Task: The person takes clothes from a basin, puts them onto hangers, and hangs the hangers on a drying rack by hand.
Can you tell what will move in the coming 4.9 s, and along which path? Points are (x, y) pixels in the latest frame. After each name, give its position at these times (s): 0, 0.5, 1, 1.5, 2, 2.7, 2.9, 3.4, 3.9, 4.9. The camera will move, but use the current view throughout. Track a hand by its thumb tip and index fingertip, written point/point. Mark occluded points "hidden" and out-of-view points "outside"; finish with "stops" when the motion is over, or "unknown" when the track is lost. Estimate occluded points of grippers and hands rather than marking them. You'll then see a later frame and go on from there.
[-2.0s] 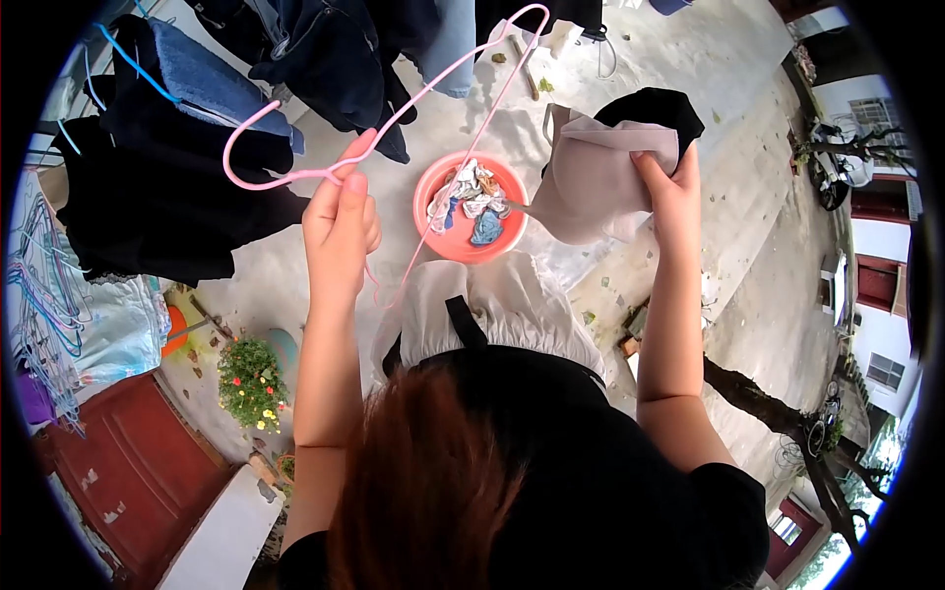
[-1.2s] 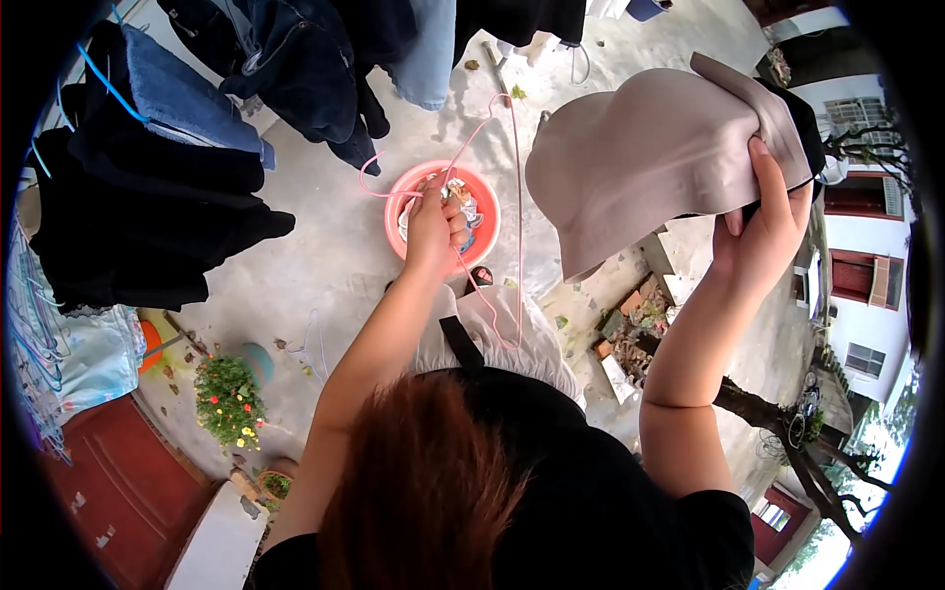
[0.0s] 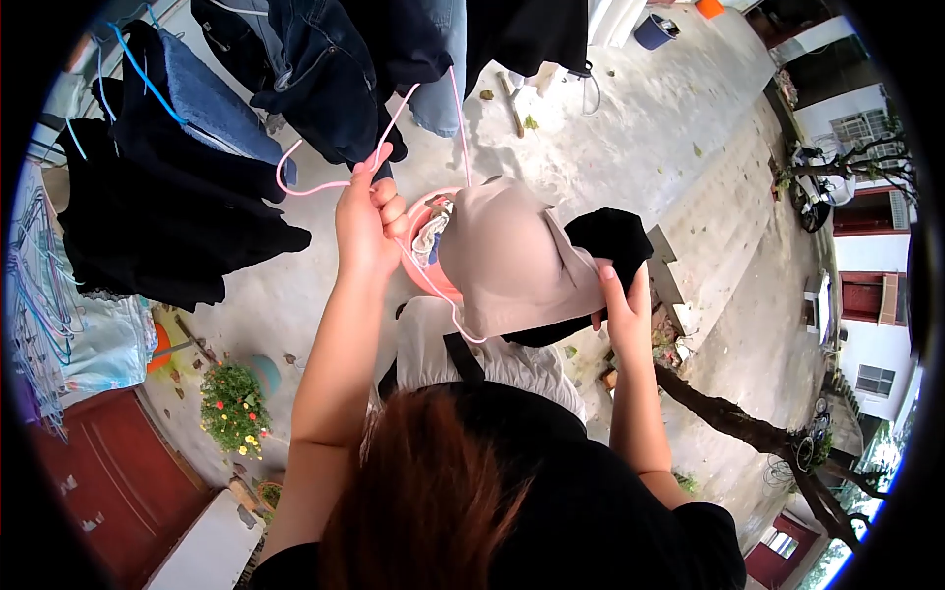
pink wire hanger: (413, 199) (486, 203) (547, 182) (597, 162) (634, 178) (535, 186) (528, 171) (513, 189) (506, 223) (511, 198)
beige bra: (514, 263) (458, 283) (495, 278) (558, 295) (579, 286) (510, 294) (517, 290) (509, 311) (505, 319) (485, 343)
black underwear: (608, 243) (658, 237) (700, 252) (622, 174) (609, 204) (576, 233) (561, 211) (537, 239) (592, 235) (516, 276)
left hand: (365, 164)/(389, 149) (465, 179)/(486, 181) (527, 167)/(541, 169) (581, 131)/(571, 175) (609, 153)/(598, 201) (487, 155)/(497, 195) (481, 146)/(492, 185) (455, 156)/(472, 195) (475, 198)/(484, 229) (467, 179)/(482, 214)
right hand: (605, 268)/(614, 241) (720, 251)/(702, 238) (785, 283)/(770, 248) (618, 194)/(628, 177) (578, 123)/(585, 107) (622, 202)/(619, 196) (593, 241)/(595, 227) (576, 239)/(579, 232) (613, 184)/(607, 185) (564, 239)/(569, 226)

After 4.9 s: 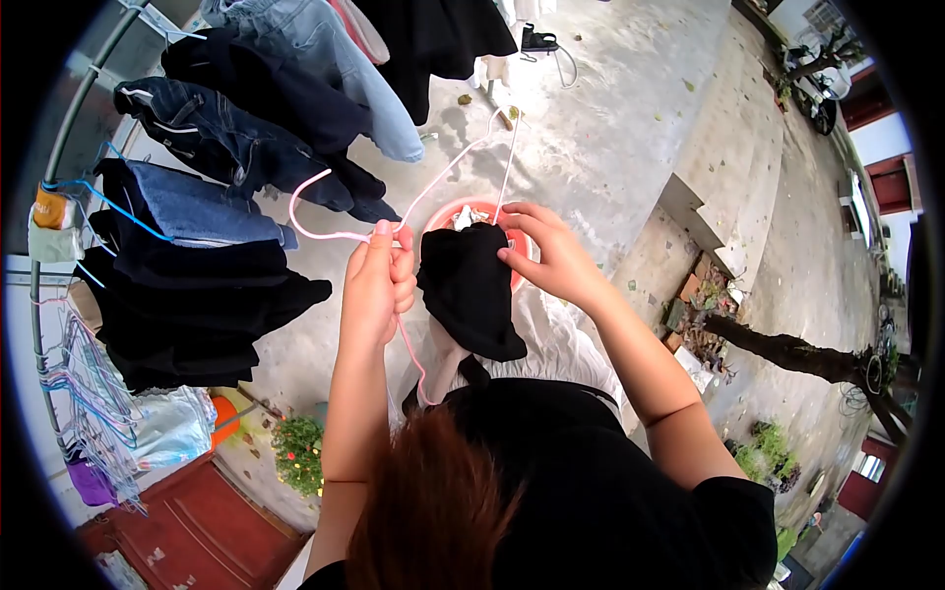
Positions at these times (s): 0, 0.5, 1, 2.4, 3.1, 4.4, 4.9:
pink wire hanger: (428, 221) (437, 240) (431, 243) (315, 429) (235, 486) (109, 314) (112, 330)
beige bra: (440, 361) (465, 336) (450, 339) (365, 491) (306, 520) (153, 308) (147, 328)
black underwear: (470, 288) (547, 191) (510, 185) (292, 418) (210, 472) (161, 336) (157, 358)
pink hanger with black top: (199, 322) (199, 322) (199, 322) (199, 322) (179, 302) (185, 249) (187, 279)
left hand: (380, 220)/(407, 245) (396, 228)/(424, 248) (392, 224)/(418, 253) (309, 467)/(317, 449) (215, 515)/(224, 490) (56, 312)/(72, 304) (67, 322)/(79, 315)
right hand: (508, 237)/(510, 222) (580, 142)/(584, 131) (488, 272)/(490, 264) (354, 372)/(327, 365) (88, 334)/(69, 303) (100, 277)/(98, 269) (89, 313)/(85, 307)

